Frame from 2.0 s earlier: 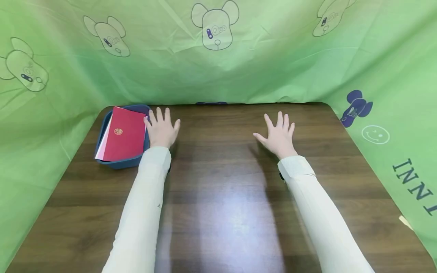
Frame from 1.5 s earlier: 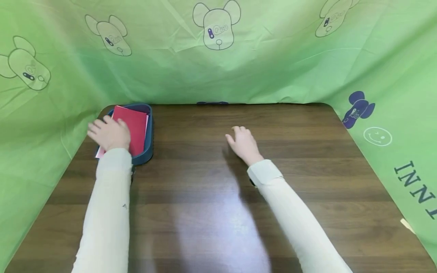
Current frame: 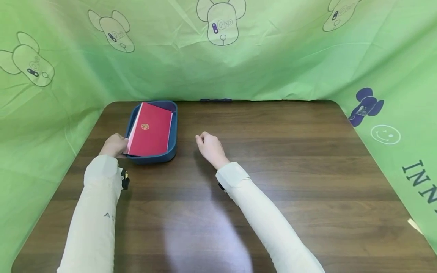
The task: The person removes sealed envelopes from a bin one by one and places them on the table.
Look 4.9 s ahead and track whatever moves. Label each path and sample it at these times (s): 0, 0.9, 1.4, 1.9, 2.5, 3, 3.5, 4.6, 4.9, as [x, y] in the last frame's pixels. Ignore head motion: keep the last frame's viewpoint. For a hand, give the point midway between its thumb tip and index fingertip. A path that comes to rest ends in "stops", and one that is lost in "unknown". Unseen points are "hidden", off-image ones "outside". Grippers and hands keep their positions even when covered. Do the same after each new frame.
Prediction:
blue plastic bin: [151, 133] [161, 135] [166, 136] [188, 138] [226, 144] [239, 147] [236, 146] [231, 144] [231, 144]
red envelope with gold seal: [152, 130] [152, 130] [152, 130] [152, 130] [152, 130] [152, 130] [152, 130] [225, 139] [227, 138]
right hand: [201, 139] [188, 145] [194, 144] [218, 147] [258, 156] [270, 160] [267, 159] [234, 159] [233, 158]

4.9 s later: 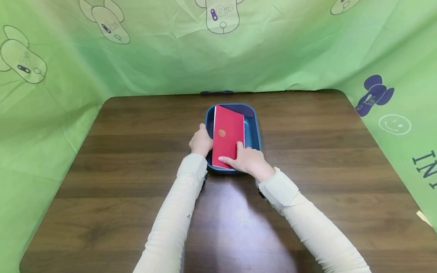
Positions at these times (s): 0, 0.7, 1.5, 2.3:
red envelope with gold seal: [229, 136] [229, 136] [235, 135] [250, 120]
right hand: [235, 153] [242, 154] [259, 144] [269, 137]

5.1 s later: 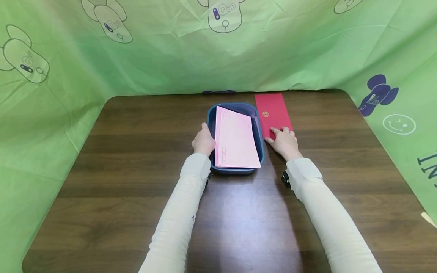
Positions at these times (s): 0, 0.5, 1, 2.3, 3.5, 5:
pink envelope: [236, 138] [236, 138] [236, 138] [232, 134] [242, 121] hidden
right hand: [275, 133] [263, 125] [250, 145] [253, 141] [268, 130] unknown

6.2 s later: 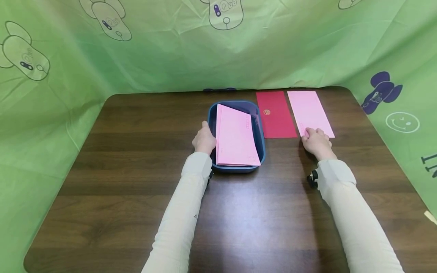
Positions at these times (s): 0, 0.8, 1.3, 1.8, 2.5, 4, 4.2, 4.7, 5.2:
pink envelope: [236, 136] [236, 136] [236, 136] [236, 136] [238, 147] [241, 139] [242, 138] [242, 143] [265, 150]
right hand: [312, 132] [309, 133] [309, 133] [276, 127] [253, 148] [255, 148] [258, 148] [263, 153] [286, 164]

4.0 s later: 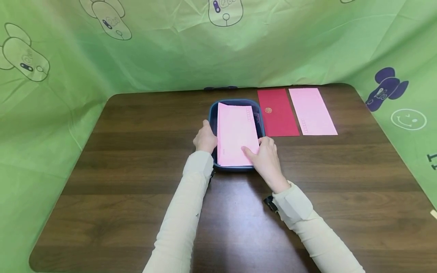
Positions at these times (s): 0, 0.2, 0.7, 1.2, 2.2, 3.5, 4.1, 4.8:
pink envelope: [240, 134] [241, 133] [243, 138] [268, 146] [291, 170] [292, 173] [295, 170] [295, 170]
right hand: [256, 146] [259, 146] [265, 151] [288, 162] [316, 188] [318, 190] [298, 166] [260, 150]

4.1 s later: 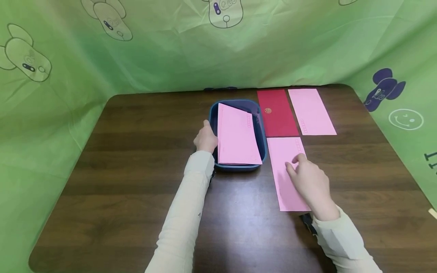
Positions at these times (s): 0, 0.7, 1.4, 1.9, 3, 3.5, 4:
pink envelope: [238, 135] [238, 135] [238, 137] [237, 139] [250, 133] [270, 140] [300, 147]
right hand: [298, 165] [260, 150] [259, 154] [260, 150] [275, 153] [301, 156] [333, 166]

